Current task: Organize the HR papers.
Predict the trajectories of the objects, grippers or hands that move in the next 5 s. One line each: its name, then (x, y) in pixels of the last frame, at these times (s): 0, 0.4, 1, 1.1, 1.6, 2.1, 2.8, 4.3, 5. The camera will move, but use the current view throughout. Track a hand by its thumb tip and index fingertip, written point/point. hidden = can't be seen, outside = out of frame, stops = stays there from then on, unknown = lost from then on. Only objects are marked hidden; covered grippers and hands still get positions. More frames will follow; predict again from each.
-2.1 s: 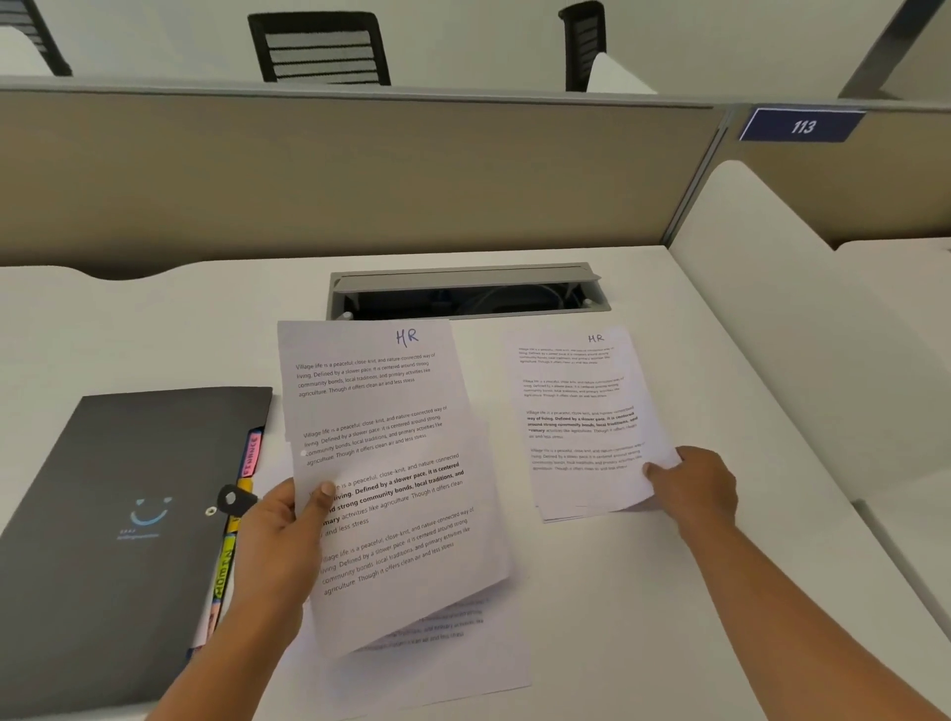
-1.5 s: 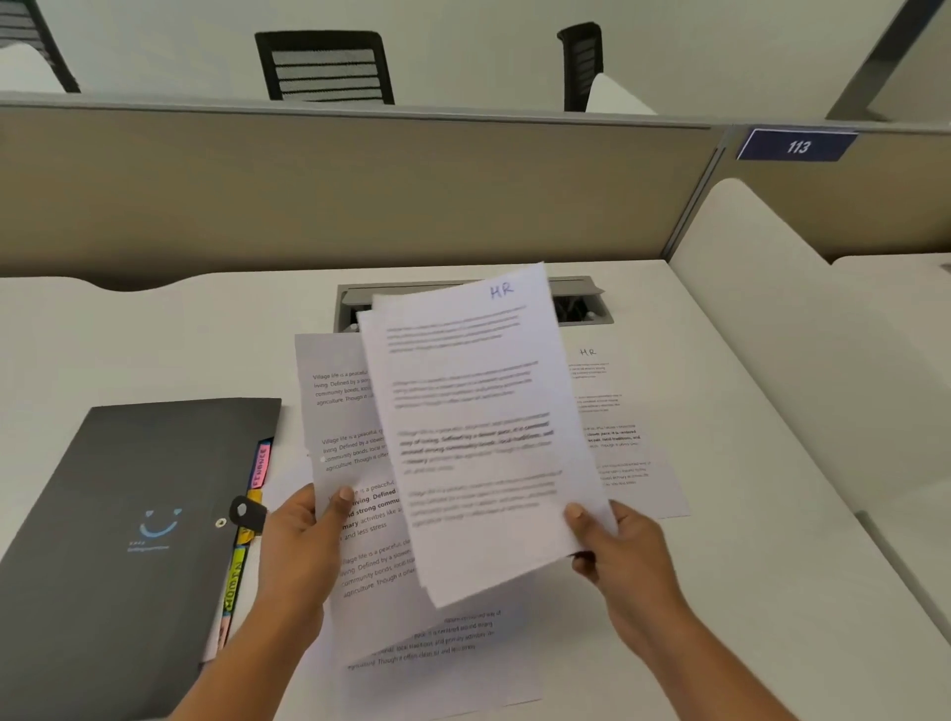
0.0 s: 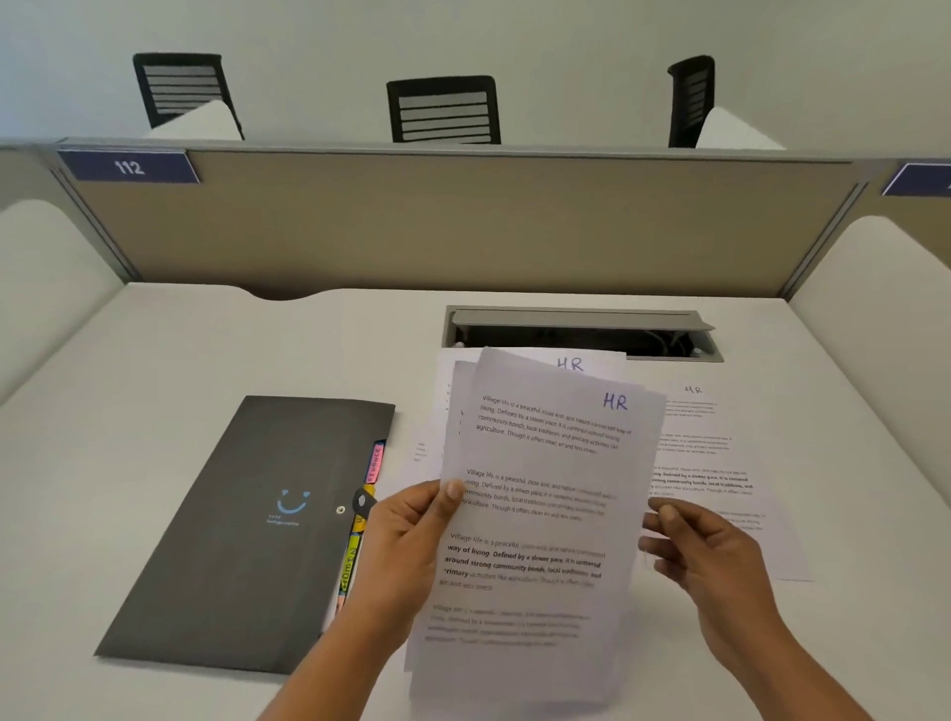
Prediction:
stack of printed papers marked HR: (538, 528) (528, 544) (548, 532) (544, 539) (523, 543) (488, 525) (423, 533) (518, 497) (600, 491)
printed sheet marked HR: (710, 468) (710, 468) (710, 468) (710, 468) (710, 468) (693, 474) (656, 445) hidden hidden
left hand: (457, 481)/(483, 490) (472, 500)/(481, 504) (424, 470)/(421, 435) (423, 469)/(416, 420) (470, 497)/(462, 447) (444, 481)/(446, 460) (367, 468)/(335, 434) (454, 485)/(460, 458) (528, 486)/(546, 460)
right hand: (661, 510)/(648, 499) (602, 525)/(606, 511) (695, 515)/(684, 500) (689, 524)/(675, 508) (605, 488)/(602, 488) (716, 531)/(800, 540) (723, 499)/(720, 490) (580, 508)/(565, 473) (628, 507)/(630, 467)

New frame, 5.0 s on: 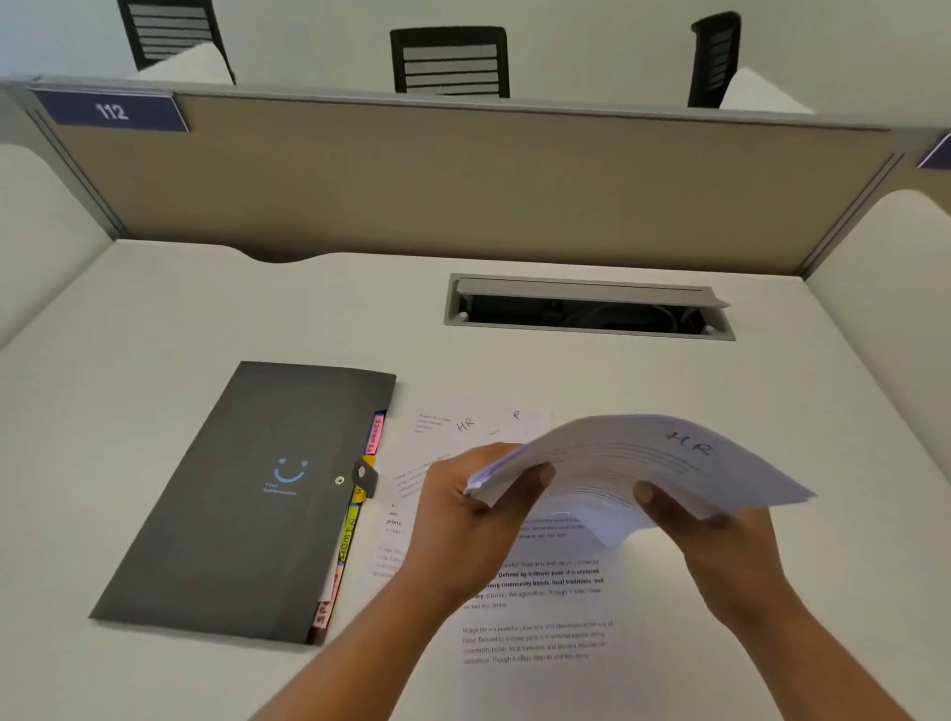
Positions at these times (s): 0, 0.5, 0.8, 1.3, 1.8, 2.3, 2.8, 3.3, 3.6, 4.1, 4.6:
stack of printed papers marked HR: (617, 473) (669, 468) (670, 508) (601, 507) (579, 517) (565, 521) (604, 457) (657, 452) (655, 377) (523, 499) (517, 490)
printed sheets marked HR: (428, 468) (428, 468) (414, 485) (416, 471) (411, 467) (310, 350) (307, 234) hidden hidden hidden hidden
left hand: (539, 465)/(562, 439) (453, 410)/(437, 388) (441, 439)/(421, 399) (450, 456)/(424, 396) (411, 459)/(410, 453) (337, 316)/(330, 318) (331, 240)/(314, 222) (393, 271)/(366, 237) (433, 366)/(415, 362) (439, 420)/(452, 428) (436, 393)/(371, 348)
right hand: (644, 489)/(650, 448) (731, 460)/(718, 452) (707, 489)/(693, 467) (629, 496)/(619, 476) (619, 503)/(612, 497) (615, 503)/(611, 499) (657, 447)/(651, 444) (633, 423)/(626, 430) (613, 470)/(611, 464) (597, 455)/(586, 460) (599, 464)/(585, 447)

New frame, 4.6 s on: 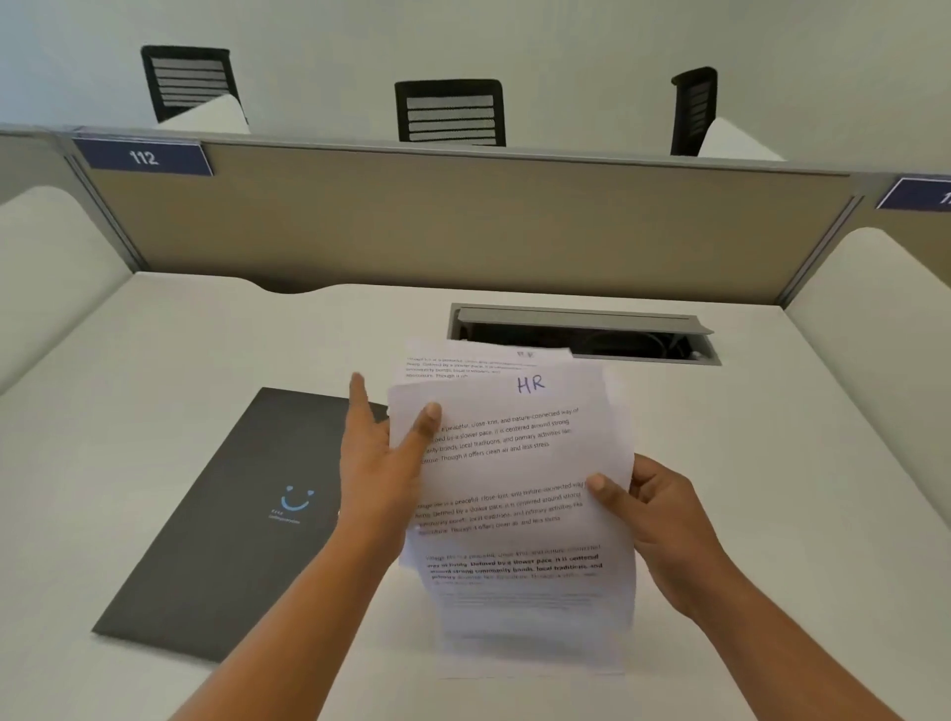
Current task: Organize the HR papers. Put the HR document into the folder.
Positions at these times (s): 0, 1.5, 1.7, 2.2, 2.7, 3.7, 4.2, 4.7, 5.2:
dark grey folder with smiley and coloured tabs: (260, 520) (260, 520) (260, 520) (260, 520) (260, 520) (260, 520) (260, 520) (252, 526) (242, 510)
stack of printed papers marked HR: (517, 498) (567, 435) (592, 394) (579, 465) (576, 479) (550, 495) (539, 500) (528, 497) (528, 492)
left hand: (443, 408)/(383, 369) (499, 412)/(506, 394) (521, 401)/(535, 389) (524, 440)/(537, 416) (511, 469)/(513, 434) (337, 449)/(331, 436) (393, 512)/(308, 479) (363, 516)/(318, 472) (330, 494)/(315, 438)
right hand: (592, 474)/(579, 459) (609, 446)/(601, 420) (610, 424)/(607, 405) (616, 460)/(623, 422) (597, 504)/(607, 459) (606, 512)/(594, 507) (579, 518)/(578, 507) (575, 522)/(567, 501) (572, 516)/(564, 504)

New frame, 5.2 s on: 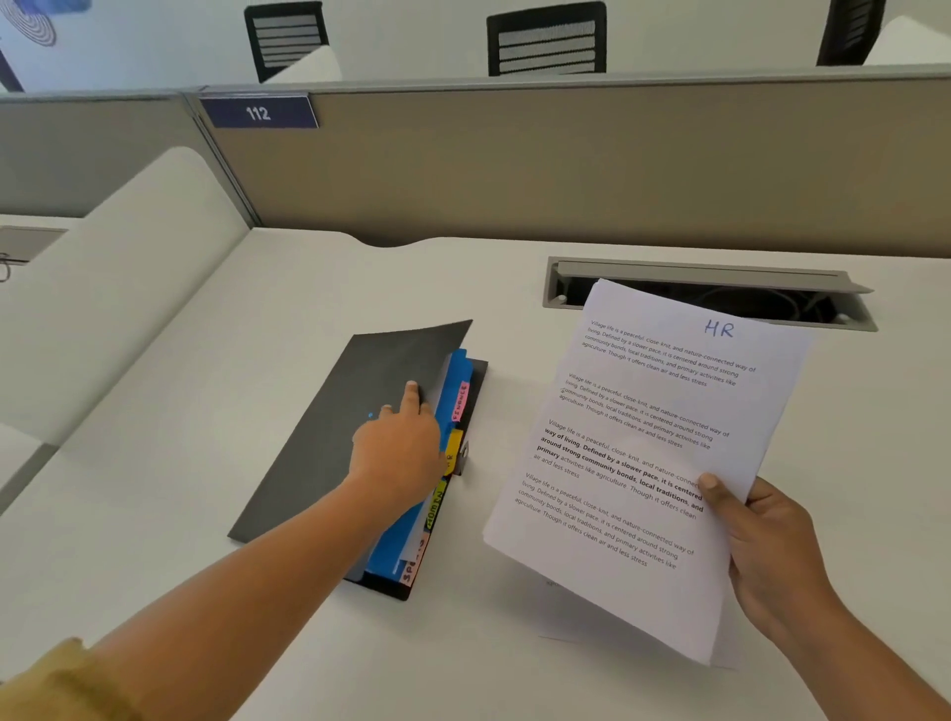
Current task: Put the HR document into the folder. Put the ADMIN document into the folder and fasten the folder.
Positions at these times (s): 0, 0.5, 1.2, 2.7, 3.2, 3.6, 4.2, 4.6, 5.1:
dark grey folder with smiley and coloured tabs: (369, 450) (362, 450) (358, 455) (417, 473) (425, 468) (428, 461) (420, 469) stops
stack of printed papers marked HR: (646, 458) (642, 459) (630, 462) (492, 466) (483, 445) (485, 432) (479, 453) hidden hidden
left hand: (435, 442)/(420, 388) (416, 475)/(416, 395) (382, 466)/(432, 415) (448, 432)/(436, 444) (459, 427)/(449, 413) (460, 424)/(450, 411) (460, 432)/(456, 421) (513, 486)/(511, 424) (616, 589)/(574, 526)
right hand: (702, 489)/(686, 474) (700, 475)/(689, 474) (698, 475)/(686, 463) (526, 436)/(506, 434) (464, 477)/(488, 427) (453, 484)/(483, 440) (473, 464)/(494, 435) (565, 495)/(556, 468) (693, 546)/(722, 519)

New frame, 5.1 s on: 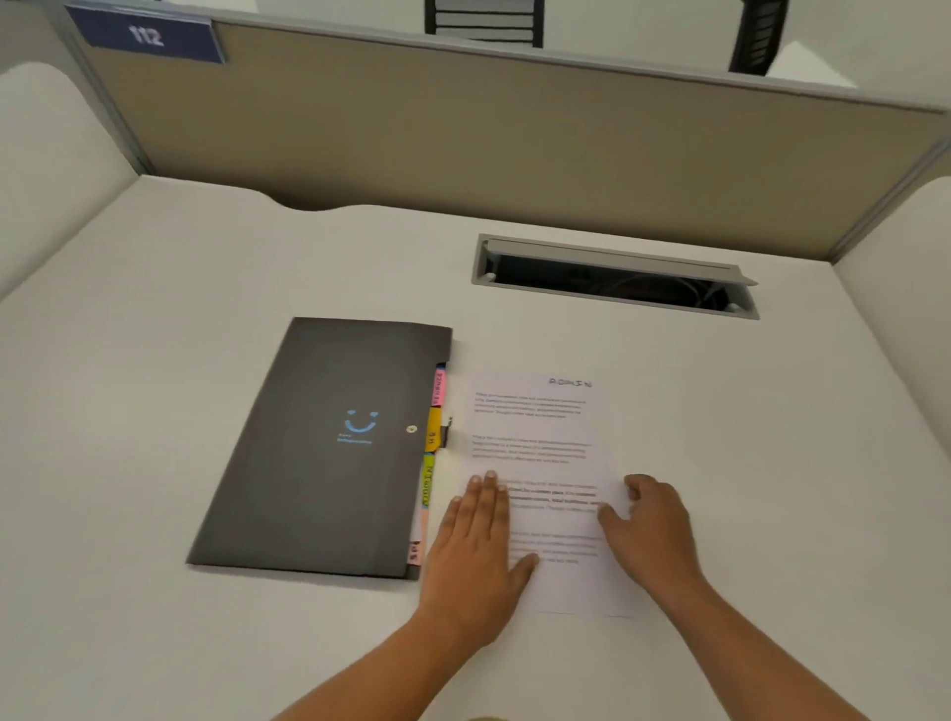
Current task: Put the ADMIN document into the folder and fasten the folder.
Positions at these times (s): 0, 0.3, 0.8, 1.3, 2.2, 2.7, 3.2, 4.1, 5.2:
dark grey folder with smiley and coloured tabs: (336, 443) (336, 443) (336, 443) (336, 443) (331, 440) (327, 436) (324, 438) (316, 437) (335, 406)
printed sheet marked ADMIN: (541, 488) (540, 484) (524, 480) (545, 488) (561, 484) (563, 484) (565, 483) (568, 483) (483, 420)
left hand: (530, 555)/(493, 498) (531, 553)/(494, 491) (532, 553)/(496, 495) (510, 524)/(482, 462) (387, 477)/(412, 431) (408, 500)/(389, 411) (371, 516)/(404, 438) (331, 522)/(359, 450) (347, 427)/(360, 396)
right hand: (600, 511)/(626, 486) (604, 493)/(627, 516) (554, 464)/(582, 479) (590, 475)/(589, 473) (601, 484)/(599, 481) (602, 485)/(600, 481) (601, 484)/(599, 482) (602, 484)/(601, 481) (553, 395)/(542, 376)

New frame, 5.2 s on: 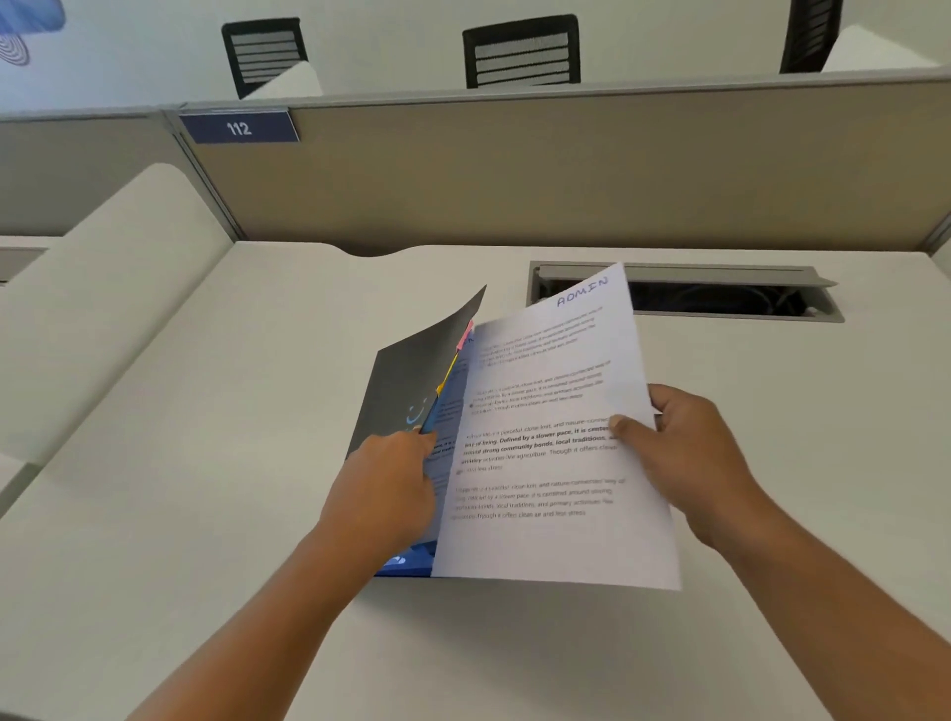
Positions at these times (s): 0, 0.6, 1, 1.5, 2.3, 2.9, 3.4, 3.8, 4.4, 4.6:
dark grey folder with smiley and coloured tabs: (409, 434) (433, 448) (448, 454) (449, 454) (447, 454) (446, 445) (448, 447) (463, 457) (488, 483) (491, 482)
printed sheet marked ADMIN: (547, 443) (531, 441) (505, 443) (506, 442) (500, 435) (497, 419) (498, 429) (498, 429) hidden hidden
left hand: (421, 454)/(430, 424) (460, 466)/(470, 438) (488, 471)/(484, 424) (491, 474)/(486, 425) (492, 481)/(482, 426) (496, 471)/(483, 422) (497, 464)/(485, 422) (511, 506)/(503, 445) (564, 560)/(574, 499) (581, 532)/(559, 457)
right hand: (616, 416)/(603, 398) (579, 394)/(568, 385) (530, 465)/(543, 417) (538, 488)/(539, 453) (498, 473)/(521, 464) (498, 461)/(514, 440) (523, 429)/(536, 412) (566, 440)/(575, 446) (582, 462)/(597, 475) (588, 472)/(605, 481)

